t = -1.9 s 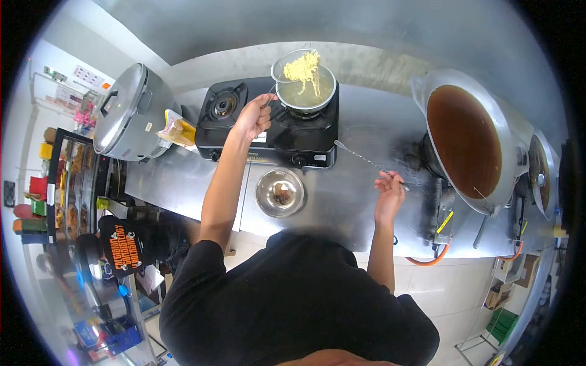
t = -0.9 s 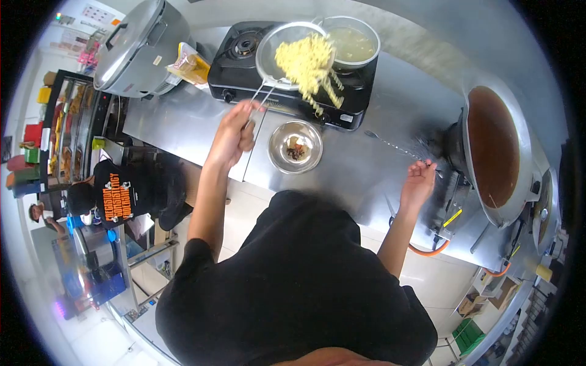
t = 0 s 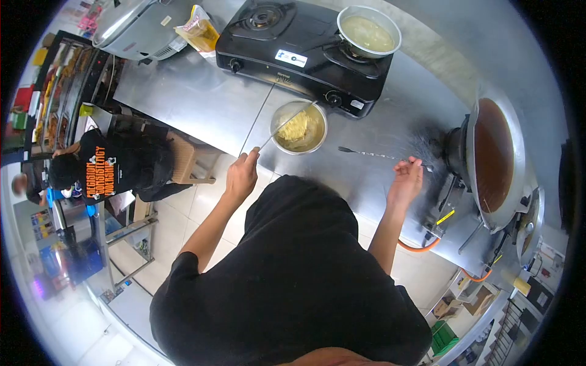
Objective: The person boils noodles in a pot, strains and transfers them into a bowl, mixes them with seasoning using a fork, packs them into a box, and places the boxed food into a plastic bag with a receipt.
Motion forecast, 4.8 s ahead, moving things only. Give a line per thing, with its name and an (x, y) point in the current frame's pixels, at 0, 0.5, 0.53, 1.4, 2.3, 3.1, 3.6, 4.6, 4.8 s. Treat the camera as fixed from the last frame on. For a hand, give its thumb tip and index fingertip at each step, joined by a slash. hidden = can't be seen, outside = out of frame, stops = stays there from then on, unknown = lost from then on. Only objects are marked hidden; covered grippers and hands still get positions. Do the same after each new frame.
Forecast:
wire mesh strainer: (297, 122) (302, 58) (310, 48) (365, 32) stops
yellow cooked noodles: (294, 127) (298, 130) (298, 130) (298, 130) (298, 130) (294, 128) (297, 144) (229, 184) (212, 211)
steel mixing bowl: (299, 127) (299, 127) (299, 127) (299, 127) (299, 127) (298, 131) (297, 139) (232, 180) (212, 205)
long twisted metal fork: (381, 156) (386, 164) (386, 165) (371, 154) (318, 136) (313, 135) (308, 145) (238, 182) (210, 219)
left hand: (256, 159)/(258, 149) (262, 113)/(266, 108) (270, 104)/(275, 99) (344, 131)/(337, 142) (228, 145)/(249, 159) (280, 143)/(273, 145) (275, 151)/(269, 154) (211, 201)/(207, 203) (196, 230)/(192, 232)
right hand: (421, 163)/(411, 160) (423, 164)/(413, 162) (423, 163)/(413, 162) (414, 140)/(404, 140) (313, 137)/(313, 135) (316, 133)/(313, 134) (312, 144)/(311, 148) (237, 179)/(240, 181) (204, 219)/(210, 218)

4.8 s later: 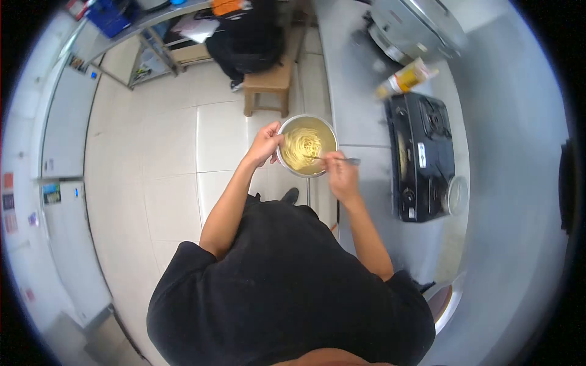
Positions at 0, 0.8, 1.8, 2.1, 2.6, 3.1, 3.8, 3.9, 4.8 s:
yellow cooked noodles: (302, 147) (121, 159) (58, 123) (52, 103) (57, 80) (57, 66) (73, 35) (79, 29) outside
steel mixing bowl: (307, 145) (116, 154) (55, 121) (51, 102) (56, 76) (57, 63) (74, 34) (79, 27) outside
long twisted metal fork: (330, 159) (113, 137) (53, 107) (49, 90) (54, 73) (53, 61) (69, 32) (77, 23) outside
left hand: (284, 140)/(281, 137) (108, 170)/(106, 170) (53, 131)/(52, 132) (47, 109)/(49, 106) (53, 80)/(55, 76) (54, 68)/(53, 68) (71, 36)/(70, 36) (77, 29)/(76, 29) outside
right hand: (331, 154)/(325, 157) (115, 140)/(114, 142) (52, 110)/(53, 110) (47, 91)/(49, 93) (52, 75)/(54, 74) (52, 61)/(53, 61) (68, 33)/(69, 34) (76, 23)/(77, 24) outside

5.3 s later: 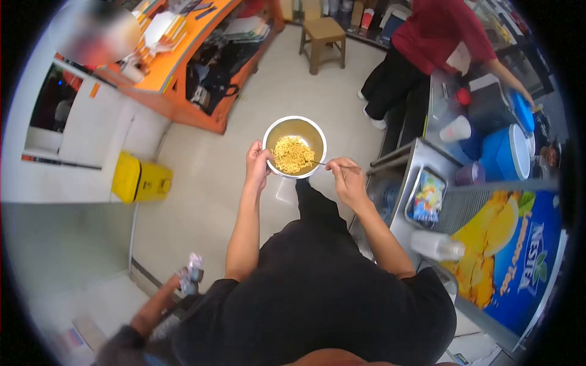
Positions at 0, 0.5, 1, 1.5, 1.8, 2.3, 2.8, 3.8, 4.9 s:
yellow cooked noodles: (293, 155) (309, 28) outside outside outside outside outside outside outside
steel mixing bowl: (294, 146) (309, 32) outside outside outside outside outside outside outside
long twisted metal fork: (331, 166) (325, 35) outside outside outside outside outside outside outside
left hand: (273, 154)/(267, 152) (291, 33)/(288, 30) outside outside outside outside outside outside outside
right hand: (332, 165)/(330, 167) (329, 30)/(327, 32) outside outside outside outside unknown

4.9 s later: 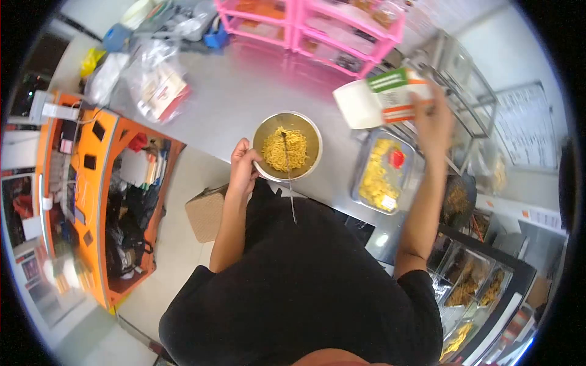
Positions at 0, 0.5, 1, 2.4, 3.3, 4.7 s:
yellow cooked noodles: (285, 149) (217, 117) (243, 99) (252, 119) (251, 114) (248, 115)
steel mixing bowl: (287, 145) (203, 107) (232, 86) (241, 98) (245, 95) hidden
long twisted metal fork: (289, 178) (212, 132) (230, 92) (252, 127) (265, 140) hidden
orange, green and white takeaway box: (385, 98) (268, 106) stops
left hand: (259, 154)/(250, 153) (185, 121)/(177, 123) (212, 98)/(204, 96) (224, 117)/(217, 121) (227, 105)/(220, 109) (346, 259)/(347, 258)
right hand: (415, 94)/(422, 82) (284, 94)/(304, 77) (228, 110)/(228, 98) (253, 134)/(252, 130) (259, 138)/(260, 131) (352, 273)/(352, 268)

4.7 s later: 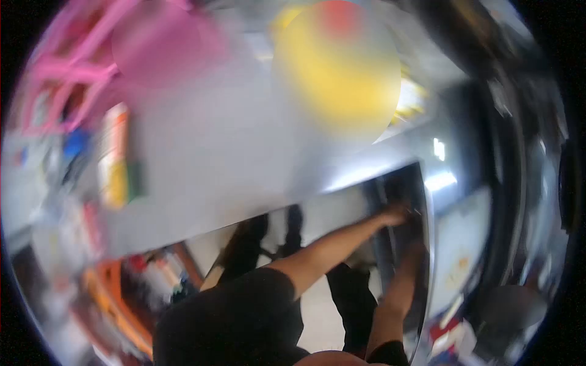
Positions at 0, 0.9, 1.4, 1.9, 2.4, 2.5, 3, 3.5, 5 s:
orange, green and white takeaway box: (118, 160) (119, 175) (104, 195) (109, 189) (107, 185) (107, 184) (113, 185) (114, 177) (94, 209)
left hand: (406, 218)/(406, 215) (95, 155)/(91, 140) (94, 212)/(89, 202) (99, 214)/(89, 185) (103, 206)/(98, 172) (104, 204)/(100, 166) (111, 191)/(108, 152) (113, 191)/(105, 154) (113, 301)/(121, 300)
right hand: (427, 223)/(422, 215) (98, 151)/(115, 129) (103, 193)/(91, 187) (117, 209)/(110, 188) (115, 193)/(119, 186) (115, 190)/(119, 183) (122, 224)/(118, 214) (120, 207)/(121, 200) (104, 276)/(110, 275)

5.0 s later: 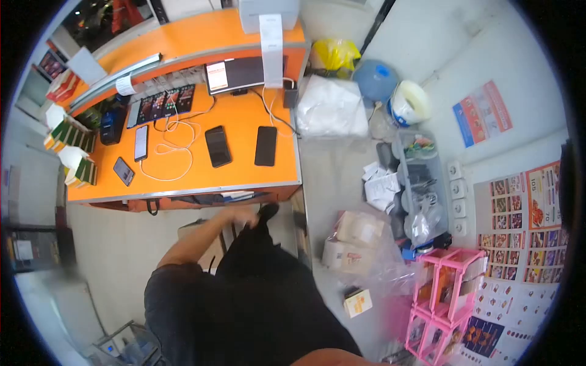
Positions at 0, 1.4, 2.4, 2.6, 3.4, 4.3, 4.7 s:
orange, green and white takeaway box: (358, 302) (358, 302) (358, 302) (358, 302) (366, 308) (379, 322) (374, 323)
white printed order label: (273, 82) (278, 110) (317, 222) (337, 279) (371, 319) (378, 321) (372, 323)
left hand: (259, 225)/(255, 226) (262, 112)/(264, 102) (324, 215)/(326, 209) (346, 281)/(349, 275) (356, 313)/(372, 312) (378, 328)/(385, 319) (368, 331)/(380, 320)
right hand: (309, 287)/(306, 285) (267, 106)/(261, 92) (339, 223)/(351, 219) (346, 284)/(348, 281) (370, 326)/(370, 323) (384, 334)/(384, 336) (385, 332)/(389, 335)

